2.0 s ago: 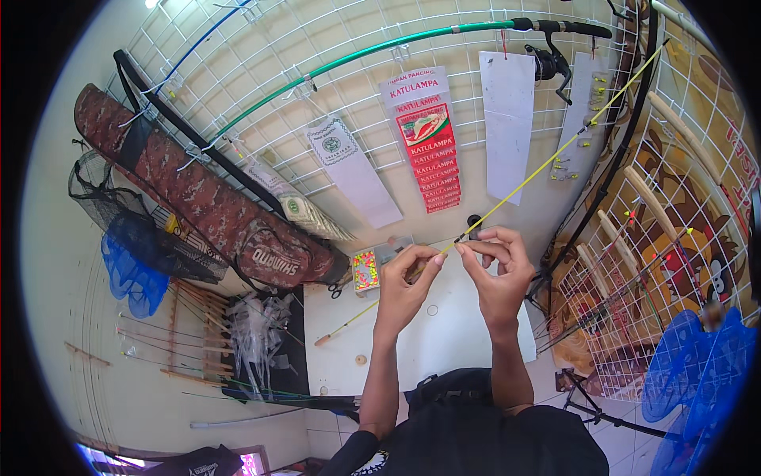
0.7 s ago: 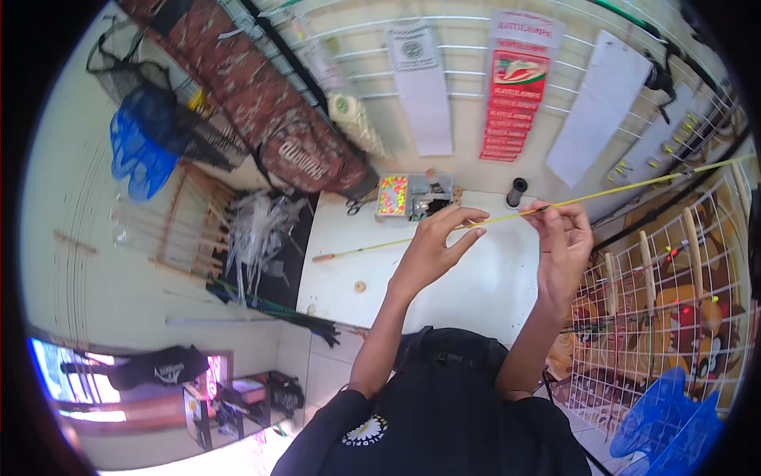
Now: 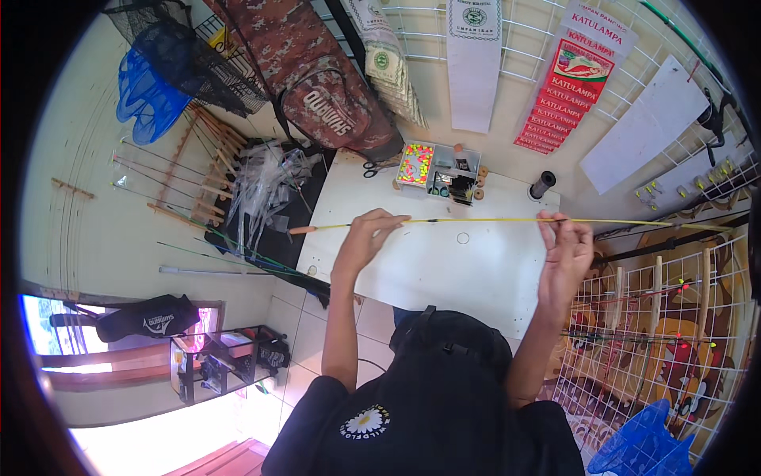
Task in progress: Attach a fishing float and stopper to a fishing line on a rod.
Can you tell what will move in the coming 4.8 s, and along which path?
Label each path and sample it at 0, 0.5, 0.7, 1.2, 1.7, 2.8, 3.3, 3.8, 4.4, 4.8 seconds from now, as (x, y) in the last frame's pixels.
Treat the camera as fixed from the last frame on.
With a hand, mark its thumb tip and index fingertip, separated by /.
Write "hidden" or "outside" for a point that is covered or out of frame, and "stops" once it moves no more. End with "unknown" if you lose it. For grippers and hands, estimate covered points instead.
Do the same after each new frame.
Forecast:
thin yellow fishing rod with wooden handle: (476, 220) (467, 224) (474, 225) (496, 226) (487, 234) hidden (486, 235) stops
left hand: (398, 229)/(407, 218) (400, 216)/(415, 195) (492, 230)/(497, 216) (504, 234)/(506, 229) (496, 238)/(499, 233) unknown
right hand: (568, 226)/(568, 225) (496, 226)/(497, 230) (497, 229)/(500, 232) (573, 245)/(578, 247) (597, 254)/(603, 247) (595, 256)/(614, 271) (601, 257)/(615, 276) (596, 260)/(609, 270) (601, 257)/(610, 265) (603, 259)/(610, 266)

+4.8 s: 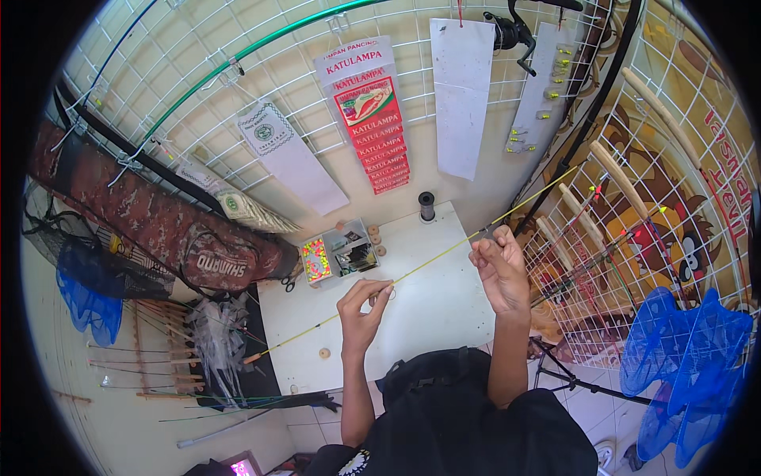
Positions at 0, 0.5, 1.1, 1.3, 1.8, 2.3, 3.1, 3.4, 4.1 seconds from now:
thin yellow fishing rod with wooden handle: (380, 290) (382, 289) (383, 290) (383, 291) (385, 297) (386, 299) (384, 304) stops
left hand: (389, 289)/(389, 282) (391, 290)/(391, 281) (391, 290)/(392, 282) (392, 291)/(392, 283) (397, 295)/(397, 289) (398, 297)/(399, 291) (396, 302)/(397, 296) stops
right hand: (485, 243)/(502, 240) (485, 241)/(502, 240) (491, 239)/(504, 237) (494, 239)/(496, 226) (492, 239)/(490, 233) (492, 240)/(489, 234) (488, 248)/(485, 239) (489, 250)/(488, 240) (487, 260)/(487, 249)

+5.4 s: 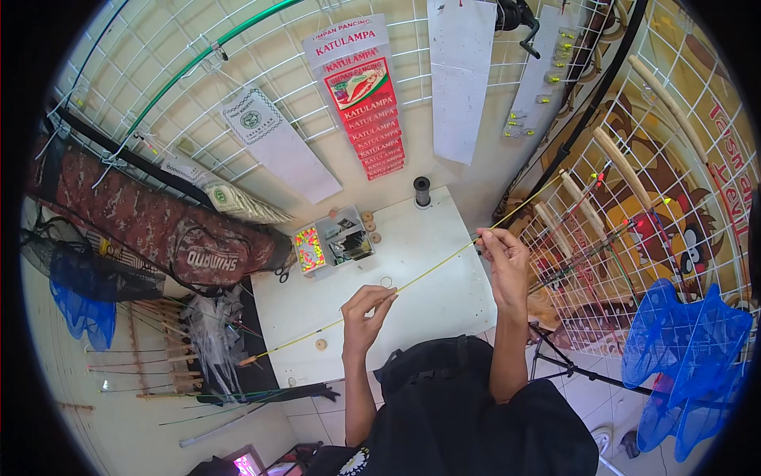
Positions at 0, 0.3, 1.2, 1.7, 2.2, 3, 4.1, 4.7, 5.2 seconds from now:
thin yellow fishing rod with wooden handle: (380, 300) (380, 300) (386, 298) (381, 298) (387, 309) (401, 321) stops
left hand: (392, 298)/(393, 291) (391, 298)/(392, 290) (397, 294)/(398, 287) (392, 296)/(392, 291) (400, 299)/(396, 281) (523, 244)/(525, 241) stops
right hand: (485, 234)/(477, 231) (484, 235)/(480, 233) (495, 230)/(488, 227) (535, 207)/(528, 203) (544, 207)/(538, 205) (560, 230)/(558, 222) (561, 228)/(580, 228) (560, 225)/(583, 235) (560, 222)/(585, 228)

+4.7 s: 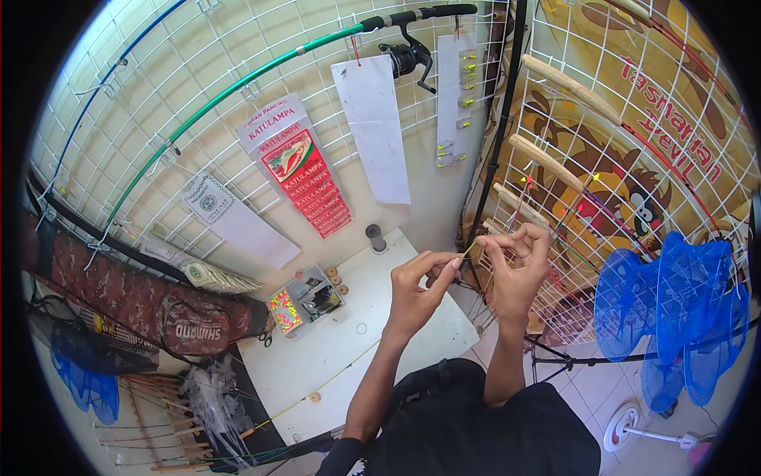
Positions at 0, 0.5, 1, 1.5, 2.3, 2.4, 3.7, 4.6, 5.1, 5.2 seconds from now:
right hand: (488, 237)/(513, 238) (487, 234)/(514, 232) (491, 233)/(517, 230) (490, 237)/(491, 223) (483, 241)/(488, 222) (483, 241)/(489, 223) (486, 237)/(493, 222) (488, 239)/(482, 231) (490, 236)/(485, 224) (488, 235)/(482, 223)

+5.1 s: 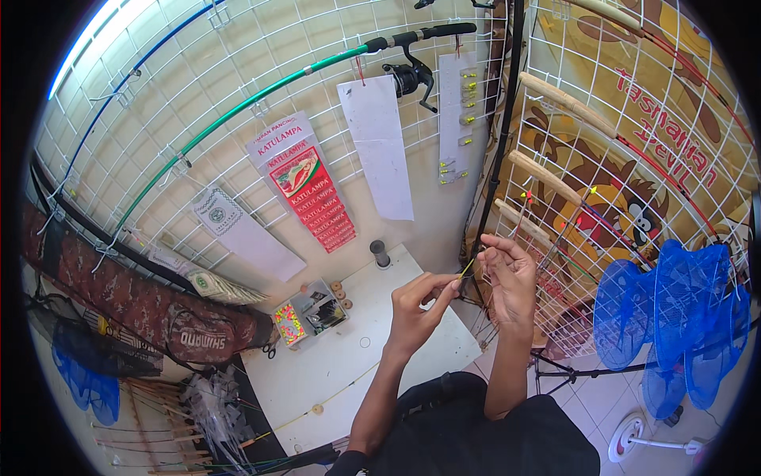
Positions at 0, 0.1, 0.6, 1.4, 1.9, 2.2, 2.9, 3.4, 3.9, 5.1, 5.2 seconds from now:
thin yellow fishing rod with wooden handle: (369, 368) (369, 368) (370, 371) (369, 370) (360, 362) (355, 364) (354, 364) (359, 371) (362, 380) (355, 378) (355, 378)
left hand: (455, 284)/(458, 278) (456, 284)/(458, 278) (457, 292)/(459, 283) (455, 290)/(458, 282) (447, 285)/(447, 274) (442, 291)/(439, 275) (425, 297)/(425, 286) (428, 307)/(430, 299) (430, 317)/(431, 308) (295, 337)/(292, 333) (294, 337)/(290, 334)
right hand: (489, 250)/(485, 239) (488, 249)/(482, 238) (488, 251)/(480, 243) (486, 251)/(488, 253) (528, 221)/(522, 224) (495, 255)/(501, 247) (447, 292)/(448, 287) (432, 309)/(432, 305) (439, 303)/(436, 299) (436, 314)/(435, 311) (435, 317)/(434, 314)

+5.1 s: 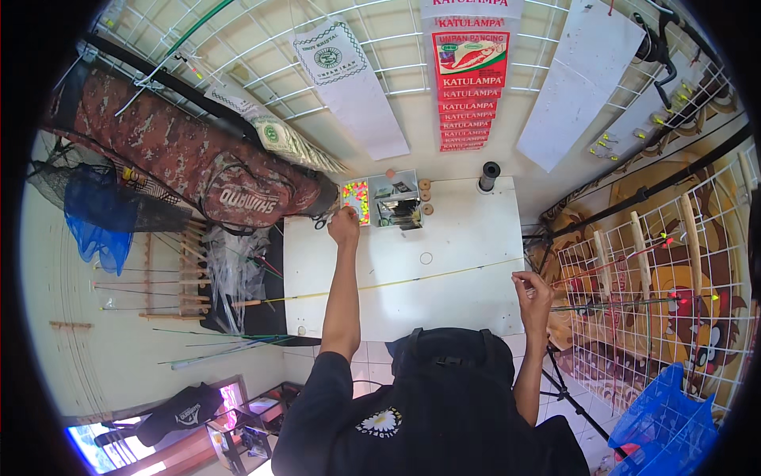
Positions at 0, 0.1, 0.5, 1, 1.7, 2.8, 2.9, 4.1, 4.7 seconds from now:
small orange-red bead: (347, 206) (347, 207) (438, 249) (484, 280) (492, 283) (495, 289) (497, 293) (519, 281) (523, 275)
left hand: (353, 217)/(351, 211) (352, 216)/(350, 210) (434, 252)/(432, 247) (480, 282)/(482, 277) (487, 282)/(492, 281) (493, 293)/(493, 286) (496, 297)/(495, 291) (468, 256)/(471, 256) (527, 261)/(521, 261)
right hand: (517, 279)/(517, 275) (515, 282)/(515, 278) (498, 282)/(499, 275) (495, 289)/(499, 283) (498, 288)/(508, 281) (499, 292)/(503, 285) (501, 293)/(505, 286) (520, 284)/(521, 279) (526, 278)/(526, 272)

